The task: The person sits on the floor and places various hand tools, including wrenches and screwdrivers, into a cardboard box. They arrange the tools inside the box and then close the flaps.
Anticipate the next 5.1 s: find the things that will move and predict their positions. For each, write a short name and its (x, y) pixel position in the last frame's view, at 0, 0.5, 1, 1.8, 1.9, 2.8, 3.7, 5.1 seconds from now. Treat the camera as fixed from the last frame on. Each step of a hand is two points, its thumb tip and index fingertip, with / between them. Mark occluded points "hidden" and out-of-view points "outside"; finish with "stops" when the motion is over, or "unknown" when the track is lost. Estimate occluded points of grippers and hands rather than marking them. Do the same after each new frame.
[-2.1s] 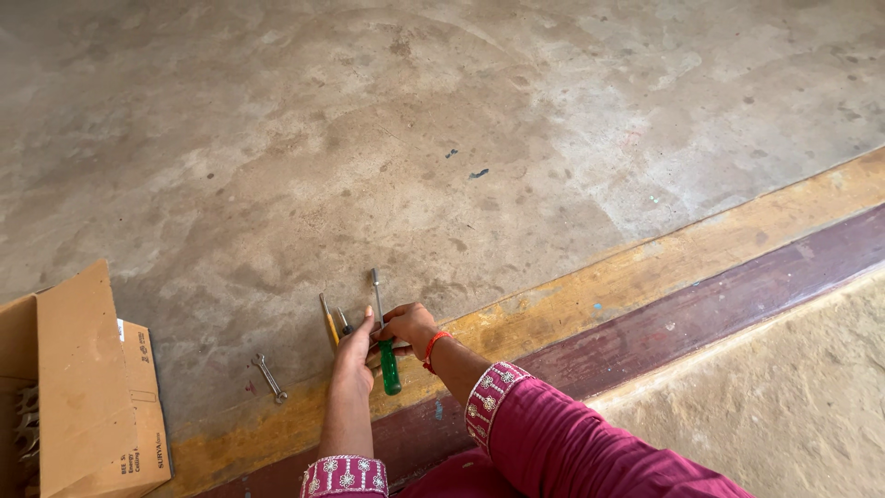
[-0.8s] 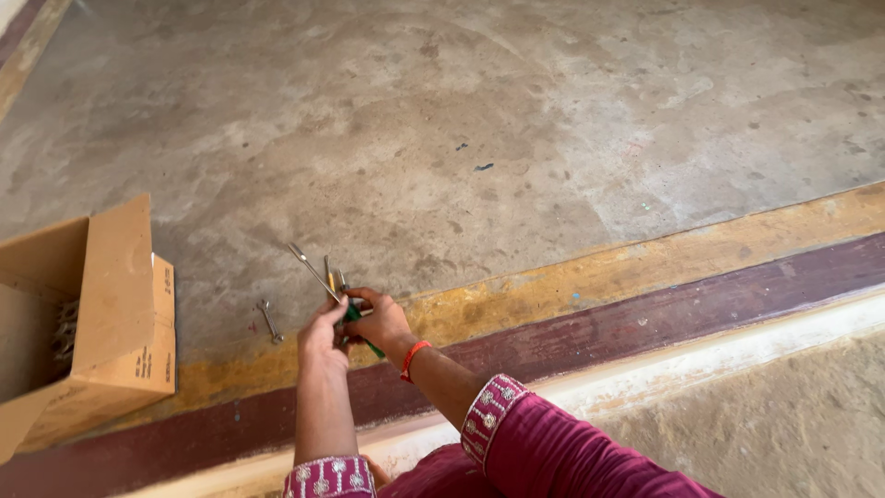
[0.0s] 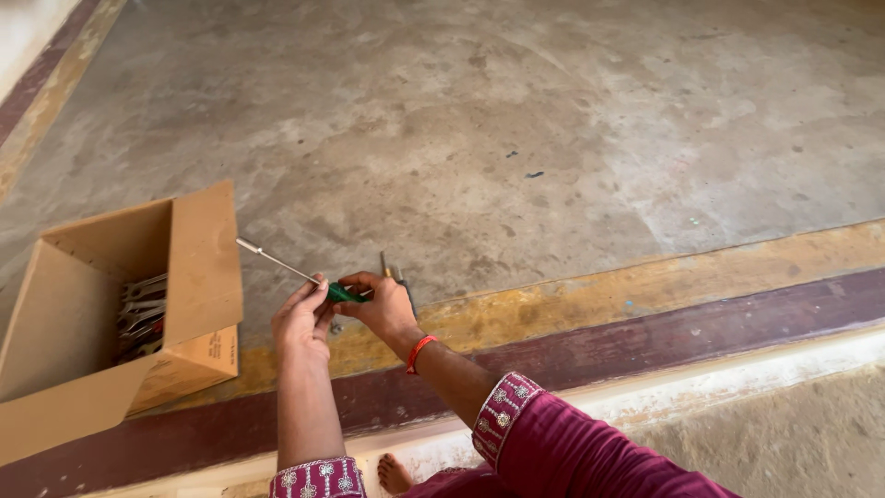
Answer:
green-handled nut driver: (310, 279) (237, 273) (175, 265) (100, 263) (102, 262) (97, 292) (113, 305) (122, 317)
left hand: (325, 283)/(319, 276) (251, 272)/(248, 270) (152, 295)/(136, 285) (96, 322)/(80, 300) (91, 330)/(83, 319) (93, 367)/(87, 364) (88, 365)/(94, 363) (119, 366)/(124, 365)
right hand: (338, 309)/(343, 285) (278, 286)/(289, 262) (203, 263)/(220, 242) (95, 230)/(113, 224) (89, 223)/(109, 221) (92, 281)/(106, 266) (113, 301)/(112, 283) (120, 306)/(145, 279)

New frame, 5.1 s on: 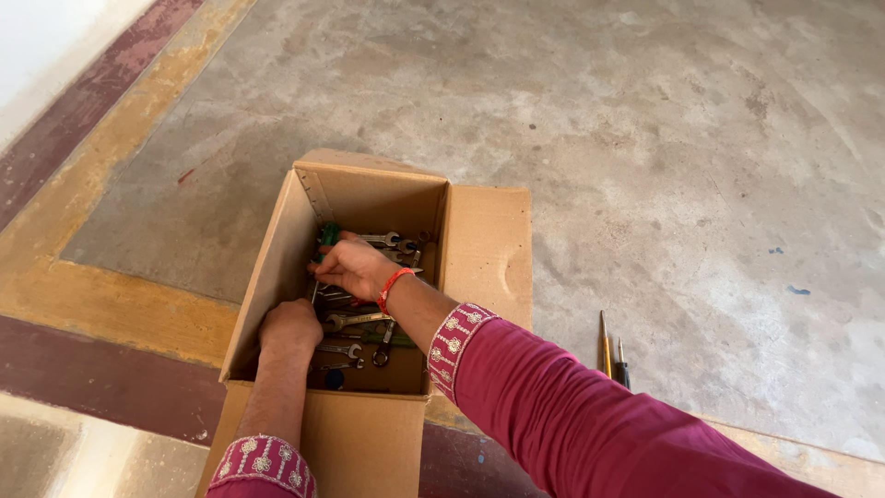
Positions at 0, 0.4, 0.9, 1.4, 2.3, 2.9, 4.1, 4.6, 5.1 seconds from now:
left hand: (305, 325)/(305, 321) (303, 321)/(305, 317) (307, 317)/(303, 308) (348, 295)/(341, 275) (548, 316)/(535, 293) (572, 329)/(533, 307) (603, 335)/(574, 325) (598, 334)/(560, 324) (592, 342)/(570, 333)
right hand: (325, 267)/(340, 233) (337, 268)/(346, 231) (337, 267)/(354, 225) (375, 266)/(388, 219) (584, 298)/(567, 265) (619, 338)/(618, 315) (622, 345)/(615, 328) stops

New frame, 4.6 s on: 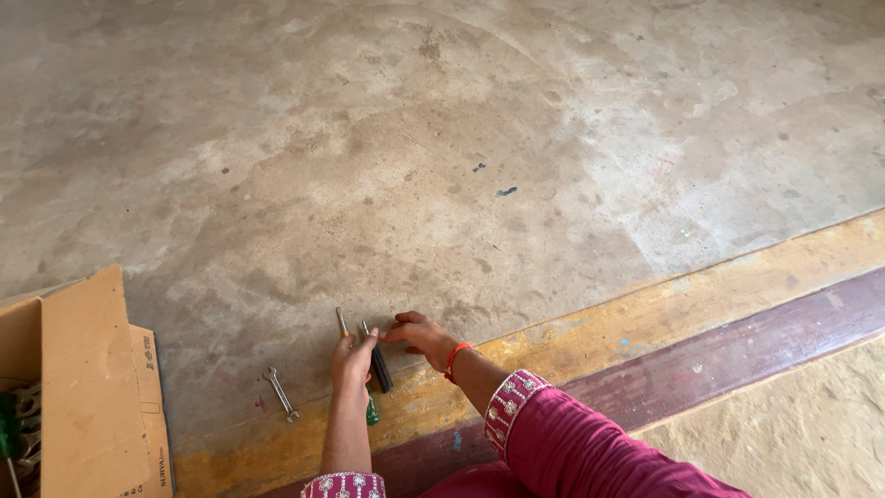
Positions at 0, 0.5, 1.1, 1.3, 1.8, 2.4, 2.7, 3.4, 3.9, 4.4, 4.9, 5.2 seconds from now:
black-handled screwdriver: (379, 361) (379, 361) (387, 364) (385, 365) (367, 369) (374, 384) (376, 391) (353, 408) (280, 441) (100, 474) outside outside
left hand: (375, 333)/(352, 338) (375, 342)/(363, 342) (373, 342)/(376, 342) (371, 345)/(371, 344) (365, 349)/(367, 344) (366, 366)/(361, 355) (360, 369)/(353, 362) (331, 393)/(320, 390) (241, 425)/(237, 421) (71, 474)/(55, 469) outside outside
right hand: (382, 336)/(396, 319) (381, 338)/(395, 321) (374, 334)/(389, 326) (371, 332)/(386, 328) (377, 350)/(370, 330) (378, 361)/(372, 346) (387, 373)/(382, 358) (371, 392)/(361, 366) (311, 400)/(306, 373) (184, 398)/(182, 371) (79, 402)/(72, 375) (37, 405)/(40, 368)

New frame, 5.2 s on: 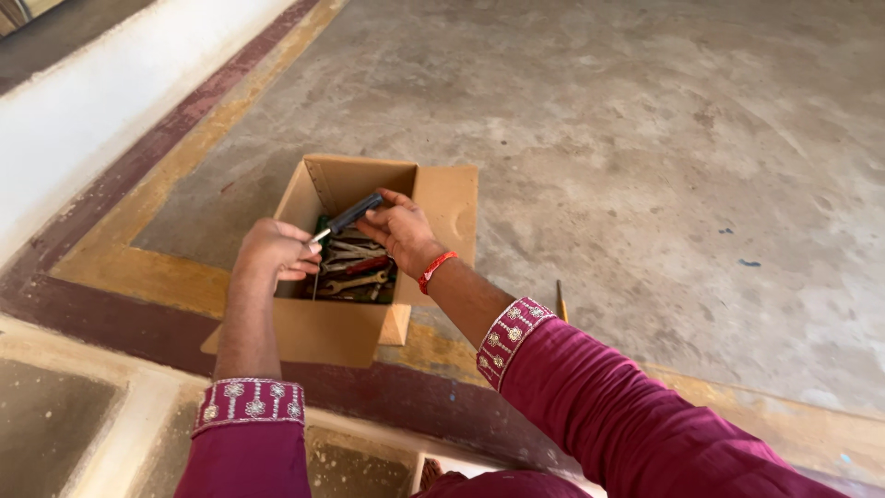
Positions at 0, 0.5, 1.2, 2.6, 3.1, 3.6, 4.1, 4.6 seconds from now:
black-handled screwdriver: (347, 217) (320, 239) (315, 250) (305, 266) hidden hidden hidden (306, 268)
left hand: (316, 248)/(314, 243) (316, 274)/(306, 277) (323, 291)/(298, 280) (315, 293)/(299, 284) (323, 279)/(296, 275) (320, 263)/(293, 265) (338, 224)/(326, 236) (428, 228)/(414, 228)
right hand: (373, 213)/(375, 193) (327, 223)/(342, 211) (316, 225)/(331, 220) (301, 244)/(314, 246) (306, 238)/(314, 243) (313, 230)/(317, 233) (342, 217)/(345, 222) (442, 221)/(433, 222)

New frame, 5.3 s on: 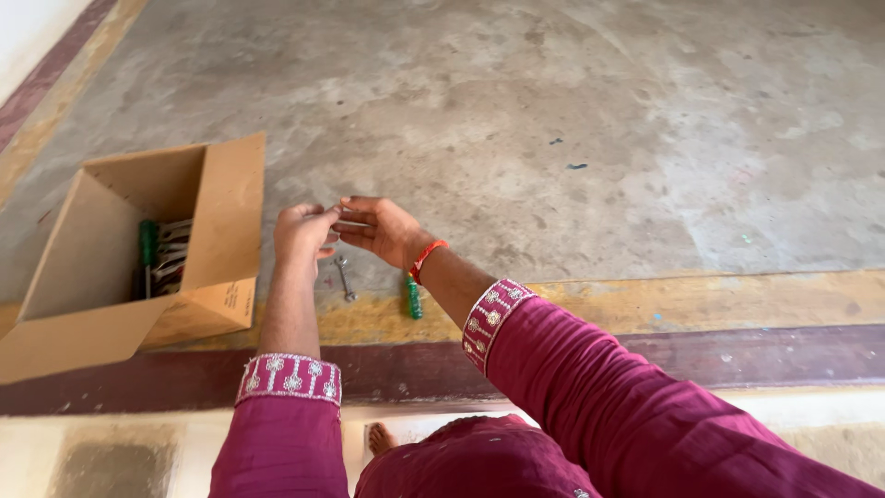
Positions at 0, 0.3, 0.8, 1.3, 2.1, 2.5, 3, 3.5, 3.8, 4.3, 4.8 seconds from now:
small silver open-ended wrench: (344, 278) (344, 278) (344, 278) (344, 278) (344, 278) (329, 271) (334, 272) (325, 257) (326, 258) (344, 263) (359, 260)
left hand: (338, 209)/(326, 212) (366, 199)/(357, 206) (379, 214)/(368, 227) (321, 256)/(317, 247) (319, 271)/(315, 275) (324, 269)/(327, 271) (328, 268)/(333, 273) (328, 263)/(324, 259) (329, 257)/(327, 258) (345, 260)/(340, 261) (350, 252)/(350, 255)
right hand: (347, 199)/(339, 203) (381, 189)/(376, 196) (389, 197)/(388, 209) (350, 246)/(368, 233) (319, 271)/(339, 258) (325, 270)/(338, 257) (328, 272)/(326, 263) (332, 270)/(322, 252) (340, 270)/(329, 250) (369, 278)/(361, 256) (384, 270)/(380, 259)

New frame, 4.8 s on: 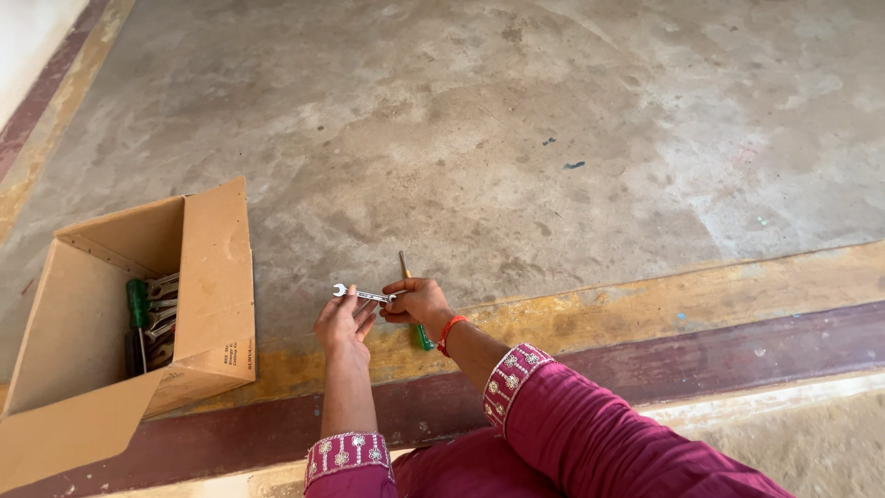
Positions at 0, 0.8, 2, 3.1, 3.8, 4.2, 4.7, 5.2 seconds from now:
small silver open-ended wrench: (364, 295) (350, 279) (183, 291) (144, 290) (159, 277) (170, 276) (177, 279) (179, 283)
left hand: (353, 289)/(354, 293) (324, 282)/(322, 279) (139, 298)/(136, 291) (102, 288)/(112, 297) (126, 271)/(136, 281) (141, 277)/(150, 280) (143, 286)/(155, 289) (155, 293)/(165, 299)
right hand: (390, 304)/(385, 293) (380, 285)/(375, 270) (224, 295)/(222, 279) (156, 272)/(173, 270) (160, 256)/(185, 263) (173, 256)/(198, 260) (188, 256)/(203, 261) (186, 261)/(213, 268)

